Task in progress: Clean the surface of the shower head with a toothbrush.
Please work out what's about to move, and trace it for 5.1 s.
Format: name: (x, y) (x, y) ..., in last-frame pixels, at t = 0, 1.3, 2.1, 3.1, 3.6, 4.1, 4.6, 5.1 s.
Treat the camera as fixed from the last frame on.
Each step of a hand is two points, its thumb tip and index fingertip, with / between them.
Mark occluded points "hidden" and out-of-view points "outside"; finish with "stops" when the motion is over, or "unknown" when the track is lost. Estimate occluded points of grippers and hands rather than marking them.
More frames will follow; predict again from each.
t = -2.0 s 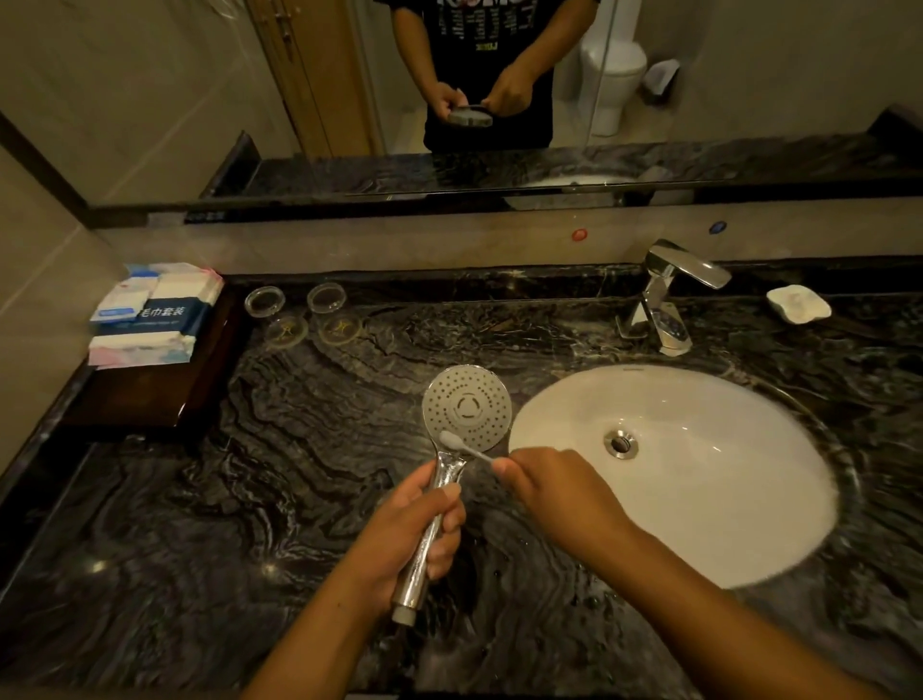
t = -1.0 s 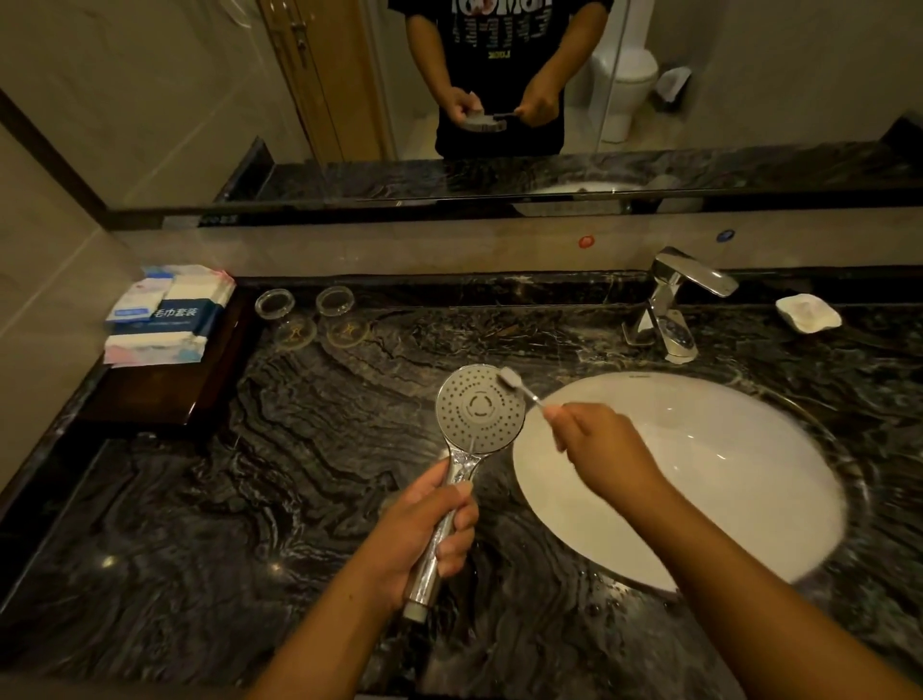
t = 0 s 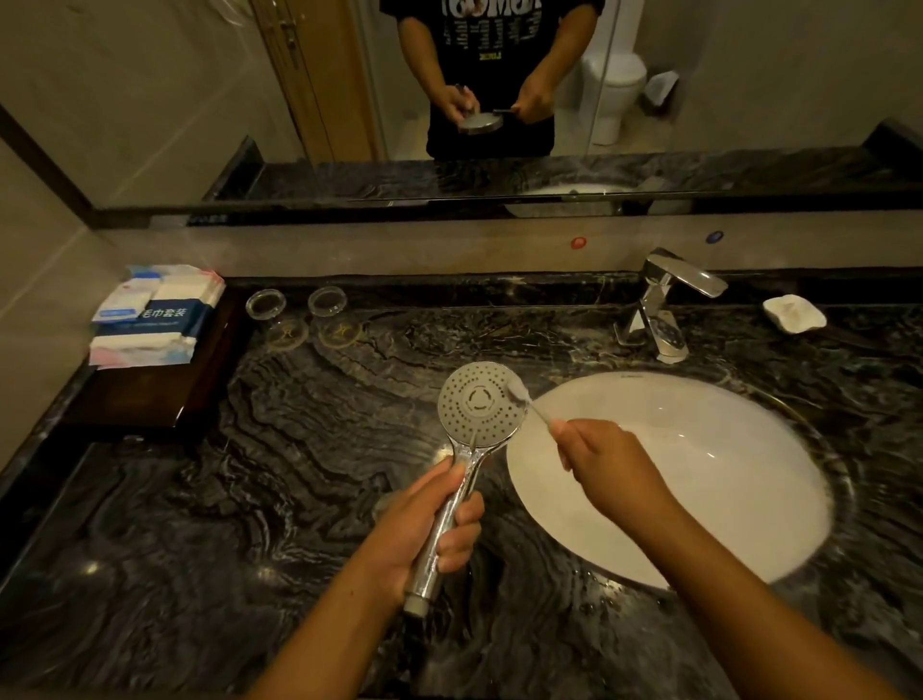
chrome handheld shower head: (469, 456) (467, 459) (477, 466) (475, 472) (472, 476) (476, 487) (470, 492) (463, 489)
white toothbrush: (549, 424) (543, 421) (560, 398) (515, 435) (511, 450) (493, 469) (505, 460) (527, 434)
left hand: (469, 471)/(470, 473) (468, 471)/(469, 464) (482, 480)/(487, 479) (482, 483)/(491, 482) (482, 490)/(488, 482) (487, 504)/(496, 494) (484, 508)/(490, 500) (474, 509)/(477, 504)
right hand: (552, 413)/(563, 465) (543, 409)/(558, 459) (559, 389)/(571, 439) (512, 428)/(535, 475) (509, 443)/(534, 490) (493, 463)/(521, 508) (505, 451)/(527, 498) (525, 424)/(540, 474)

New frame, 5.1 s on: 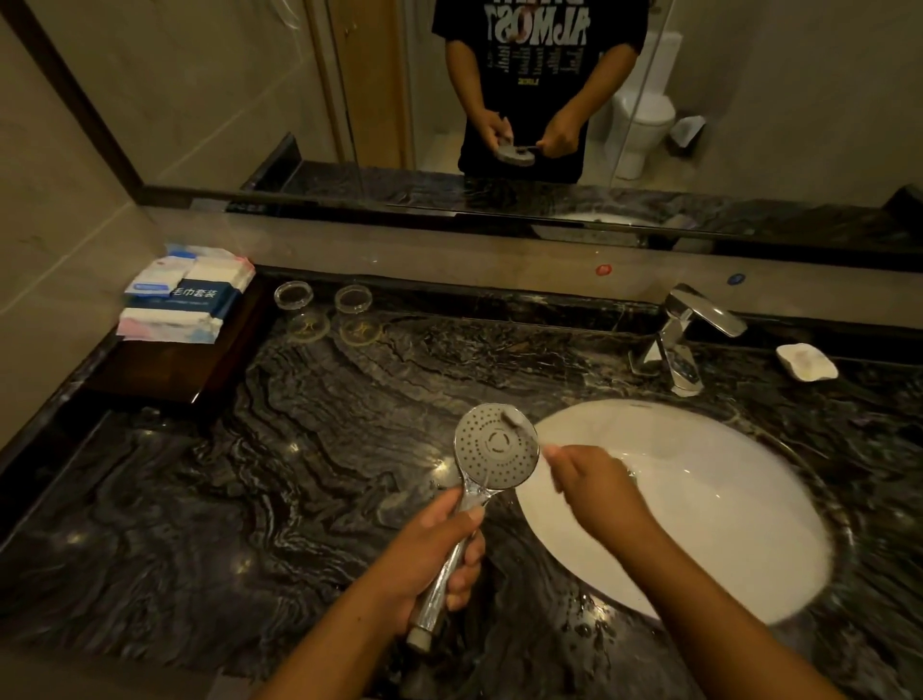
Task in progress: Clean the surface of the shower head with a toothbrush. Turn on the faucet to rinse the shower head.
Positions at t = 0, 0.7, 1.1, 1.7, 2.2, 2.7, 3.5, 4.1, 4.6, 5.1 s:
chrome handheld shower head: (477, 495) (448, 480) (451, 484) (417, 513) (376, 521) (376, 505) (606, 493) (714, 496) (667, 494) (653, 462)
white toothbrush: (544, 449) (490, 488) (493, 490) (497, 484) (460, 497) (457, 505) stops
chrome faucet lever: (707, 310) (707, 310) (707, 310) (707, 310) (707, 310) (707, 310) (707, 310) (707, 310) (707, 310) (682, 308)
left hand: (487, 516)/(490, 511) (460, 496)/(462, 495) (463, 500)/(466, 498) (427, 530)/(433, 525) (386, 536)/(386, 539) (386, 522)/(393, 515) (627, 501)/(633, 521) (746, 512)/(735, 511) (685, 512)/(680, 513) (670, 479)/(666, 476)
right hand: (543, 438)/(553, 489) (487, 485)/(503, 529) (491, 486)/(509, 533) (501, 486)/(486, 507) (462, 490)/(465, 508) (460, 493)/(464, 512) (612, 498)/(599, 484) (715, 498)/(695, 484) (767, 345)/(774, 355) (677, 318)/(680, 283)

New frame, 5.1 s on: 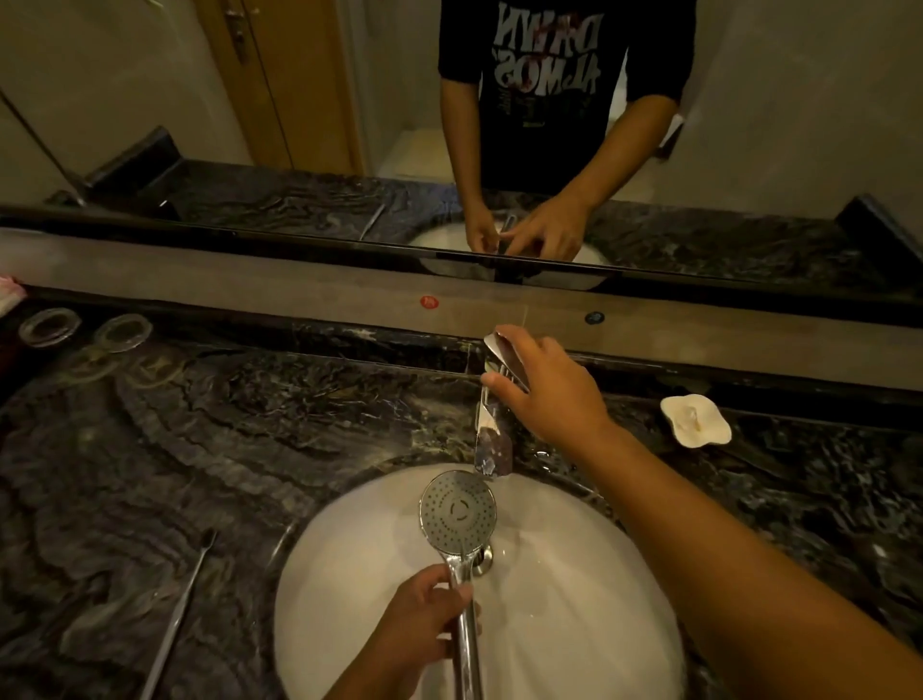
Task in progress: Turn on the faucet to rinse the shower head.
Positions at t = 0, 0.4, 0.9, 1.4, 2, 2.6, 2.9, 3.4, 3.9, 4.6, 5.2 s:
chrome handheld shower head: (459, 561) (465, 551) (475, 538) (477, 540) (480, 547) (470, 557) (477, 532) (490, 507) (486, 510) (489, 518) (473, 560)
chrome faucet lever: (505, 357) (502, 355) (505, 346) (503, 343) (514, 344) (523, 350) stops
left hand: (471, 590)/(474, 582) (476, 576)/(482, 571) (485, 557)/(493, 552) (486, 561)/(495, 552) (488, 566)/(497, 558) (480, 582)/(485, 571) (481, 540)/(490, 538) (494, 506)/(509, 527) (491, 508)/(503, 531) (493, 510)/(502, 540) (486, 556)/(492, 582)
right hand: (483, 374)/(500, 324) (491, 366)/(499, 316) (483, 361)/(488, 314) (485, 358)/(487, 321) (509, 328)/(519, 317) (485, 486)/(472, 474) (499, 467)/(482, 459) (505, 453)/(490, 443) (500, 462)/(490, 451) (509, 470)/(496, 454) (485, 509)/(478, 490)

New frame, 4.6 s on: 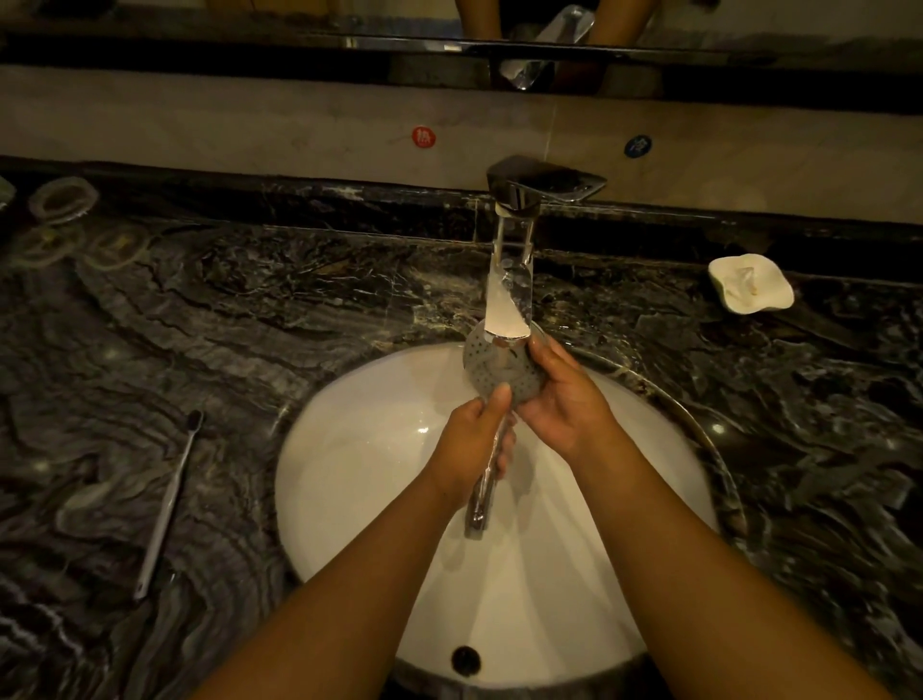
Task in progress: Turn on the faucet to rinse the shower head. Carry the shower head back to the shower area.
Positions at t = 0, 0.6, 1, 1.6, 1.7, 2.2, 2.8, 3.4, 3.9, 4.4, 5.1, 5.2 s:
chrome handheld shower head: (503, 395) (485, 437) (484, 423) (502, 433) (506, 433) (494, 434) (494, 437) (475, 450) (431, 341) (482, 119) (274, 161) (110, 262)
chrome faucet lever: (545, 180) (545, 180) (545, 180) (545, 180) (545, 180) (545, 176) (553, 195) stops
left hand: (508, 386)/(518, 420) (500, 431)/(507, 459) (497, 416)/(507, 444) (508, 462)/(512, 447) (509, 462)/(513, 446) (500, 467)/(503, 448) (503, 475)/(500, 452) (488, 490)/(487, 470) (442, 393)/(447, 359) (502, 333)/(499, 255) (343, 372)/(343, 316) (238, 453)/(231, 403)
right hand: (527, 342)/(511, 325) (499, 385)/(491, 367) (507, 370)/(497, 354) (529, 370)/(512, 355) (530, 362)/(511, 351) (589, 154)/(569, 203) (578, 239)/(567, 259) (548, 347)/(547, 367) (419, 355)/(411, 348) (465, 131)/(451, 101) (254, 204)/(241, 148) (94, 307)/(58, 250)

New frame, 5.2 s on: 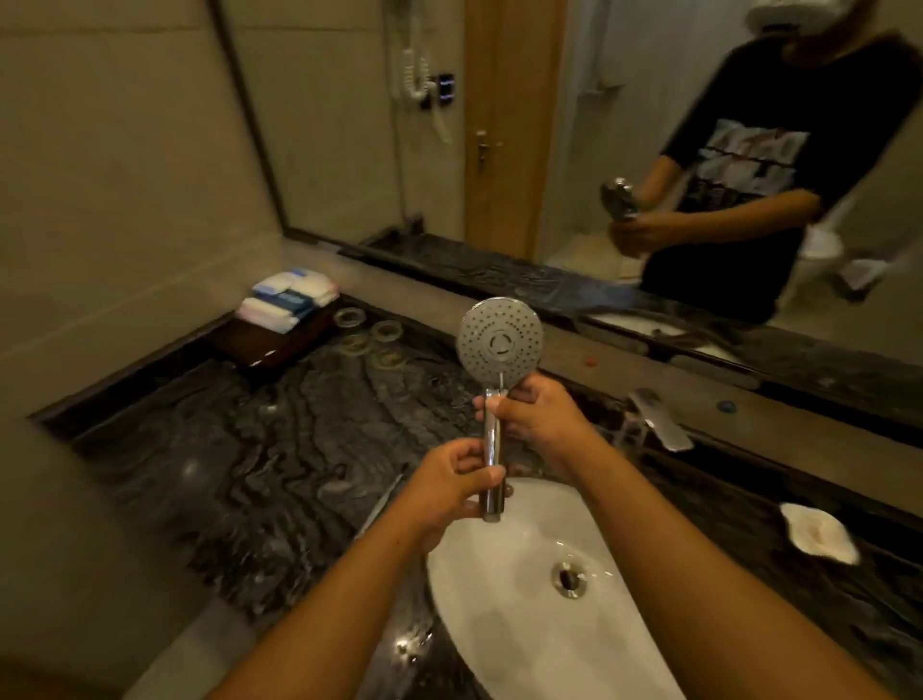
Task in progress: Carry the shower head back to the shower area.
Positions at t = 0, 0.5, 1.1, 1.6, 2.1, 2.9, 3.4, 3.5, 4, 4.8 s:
chrome handheld shower head: (496, 391) outside hidden hidden hidden hidden hidden hidden hidden hidden
left hand: (501, 473)/(501, 454) outside unknown
right hand: (489, 403)/(487, 384) outside unknown

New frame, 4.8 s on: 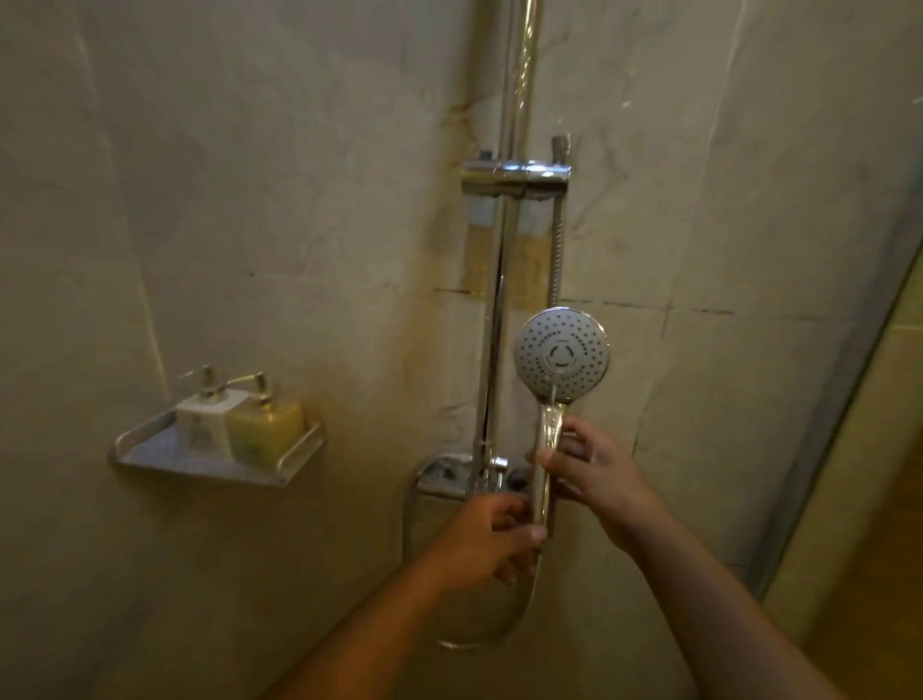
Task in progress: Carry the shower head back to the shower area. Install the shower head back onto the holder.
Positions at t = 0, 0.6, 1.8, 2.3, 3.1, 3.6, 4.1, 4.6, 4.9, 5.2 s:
chrome handheld shower head: (552, 410) (623, 203) (730, 152) (757, 148) (600, 318) (575, 415) (579, 368) (567, 396) (569, 377) (568, 379)
flexible metal shower hose: (537, 570) (537, 570) (555, 358) (597, 438) (541, 634) outside outside (518, 699) (523, 691) (522, 683)
left hand: (541, 531)/(541, 517) (592, 328)/(596, 313) (639, 139)/(626, 108) (645, 303)/(654, 293) (572, 488)/(598, 485) (559, 581)/(571, 580) (554, 544)/(576, 545) (554, 544)/(569, 546) (563, 530)/(578, 532) (559, 523)/(569, 524)
right hand: (537, 454)/(538, 432) (600, 253)/(604, 229) (696, 200)/(700, 175) (718, 192)/(711, 177) (581, 363)/(577, 345) (553, 456)/(561, 443) (555, 395)/(525, 395) (537, 410)/(539, 414) (589, 384)/(527, 391) (560, 396)/(546, 402)

